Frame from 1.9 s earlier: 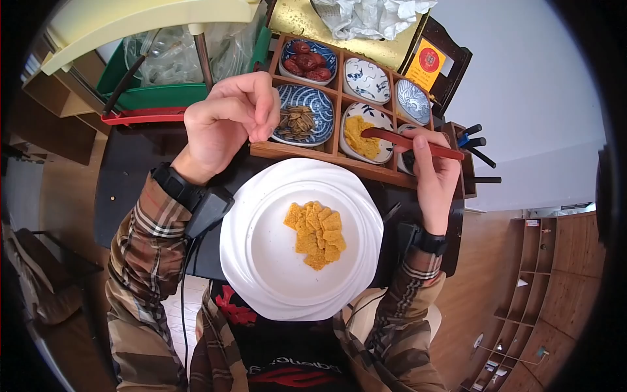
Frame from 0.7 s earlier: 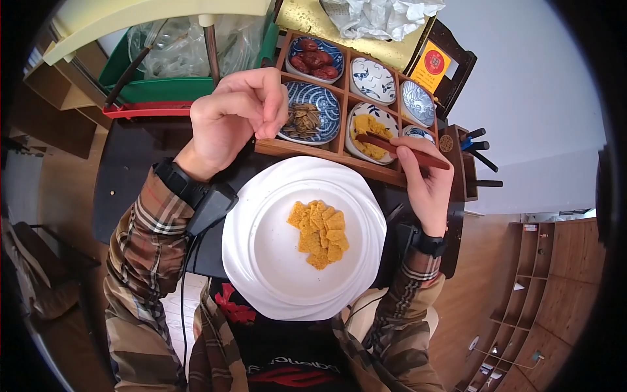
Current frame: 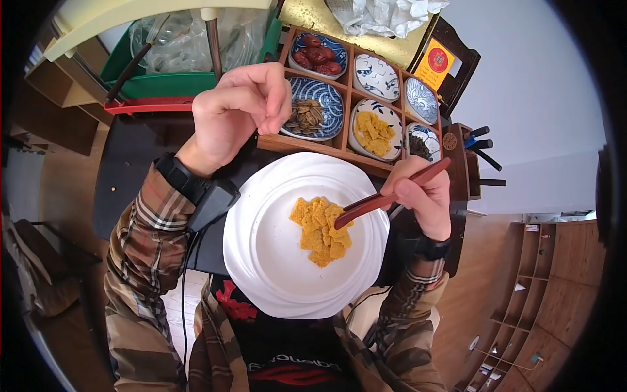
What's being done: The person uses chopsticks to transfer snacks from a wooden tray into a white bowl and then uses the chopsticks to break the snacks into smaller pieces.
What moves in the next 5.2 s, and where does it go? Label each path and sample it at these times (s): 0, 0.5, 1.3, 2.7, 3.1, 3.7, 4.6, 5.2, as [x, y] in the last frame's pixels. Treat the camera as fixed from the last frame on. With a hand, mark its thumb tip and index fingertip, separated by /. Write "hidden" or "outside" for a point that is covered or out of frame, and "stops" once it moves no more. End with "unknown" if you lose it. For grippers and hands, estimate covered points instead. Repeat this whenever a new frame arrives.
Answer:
reddish-brown wooden tongs (chopsticks): [392, 193] [384, 189] [437, 139] [409, 151] [412, 144] [426, 141] [391, 185] [427, 140]
right hand: [402, 184]/[394, 188] [384, 180]/[377, 183] [456, 133]/[438, 130] [408, 150]/[404, 141] [408, 144]/[406, 135] [431, 140]/[424, 132] [395, 175]/[386, 181] [432, 134]/[423, 131]

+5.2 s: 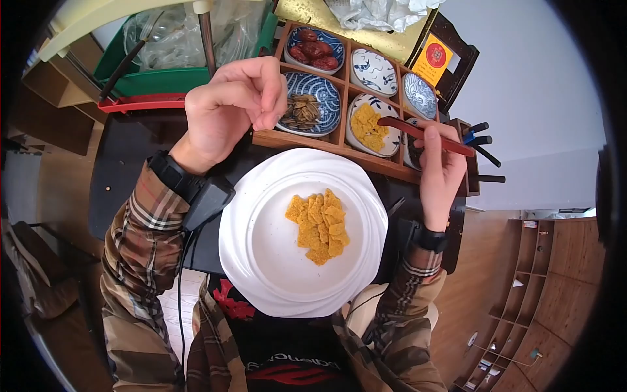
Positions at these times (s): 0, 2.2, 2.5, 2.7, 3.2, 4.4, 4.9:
reddish-brown wooden tongs (chopsticks): [426, 135] [427, 136] [432, 147] [413, 141] [415, 135] stops
right hand: [431, 129]/[422, 126] [430, 131]/[423, 126] [440, 133]/[432, 135] [415, 134]/[409, 132] [415, 132]/[411, 127] [409, 132]/[403, 126] [417, 128]/[406, 127]

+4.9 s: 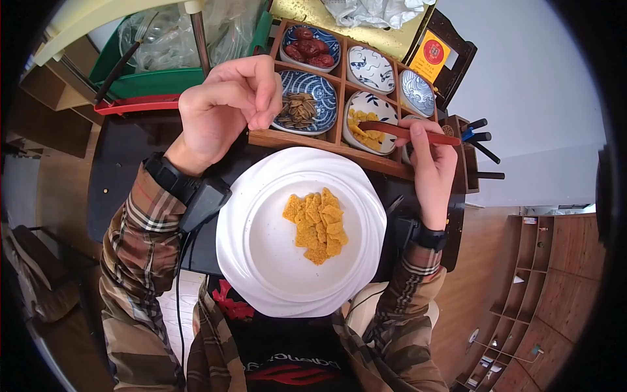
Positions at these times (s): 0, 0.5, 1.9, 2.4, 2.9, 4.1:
reddish-brown wooden tongs (chopsticks): [409, 133] [419, 137] [406, 157] [400, 146] [400, 134] [411, 142]
right hand: [415, 125]/[403, 124] [427, 134]/[417, 128] [404, 153]/[400, 144] [399, 146]/[395, 136] [399, 135]/[397, 123] [409, 139]/[403, 133]

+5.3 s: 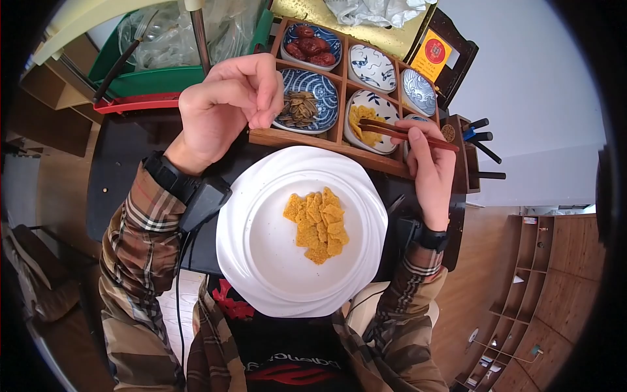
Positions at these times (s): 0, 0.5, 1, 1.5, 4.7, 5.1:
reddish-brown wooden tongs (chopsticks): [409, 134] [418, 134] [412, 150] [412, 141] [417, 134] [421, 135]
right hand: [413, 131]/[401, 126] [424, 129]/[414, 123] [413, 146]/[408, 136] [411, 138]/[408, 128] [422, 125]/[414, 127] [427, 126]/[416, 128]

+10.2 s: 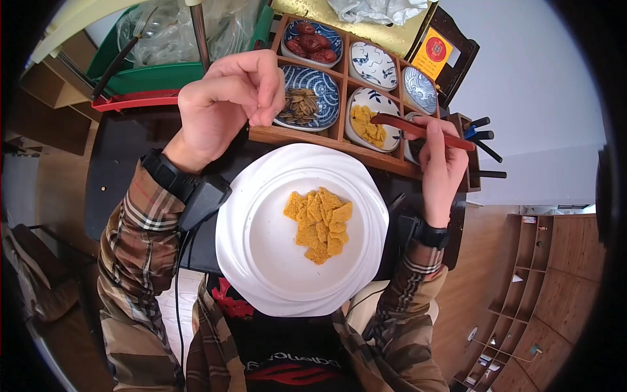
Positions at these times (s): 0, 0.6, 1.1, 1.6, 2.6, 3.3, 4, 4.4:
reddish-brown wooden tongs (chopsticks): [423, 132] [413, 154] [413, 146] [410, 144] [412, 150] [418, 135] [410, 145] [409, 149]
right hand: [432, 124]/[419, 122] [412, 148]/[409, 142] [411, 143]/[409, 132] [407, 141]/[406, 130] [414, 140]/[407, 138] [418, 129]/[413, 124] [393, 143]/[401, 130] [392, 146]/[395, 134]

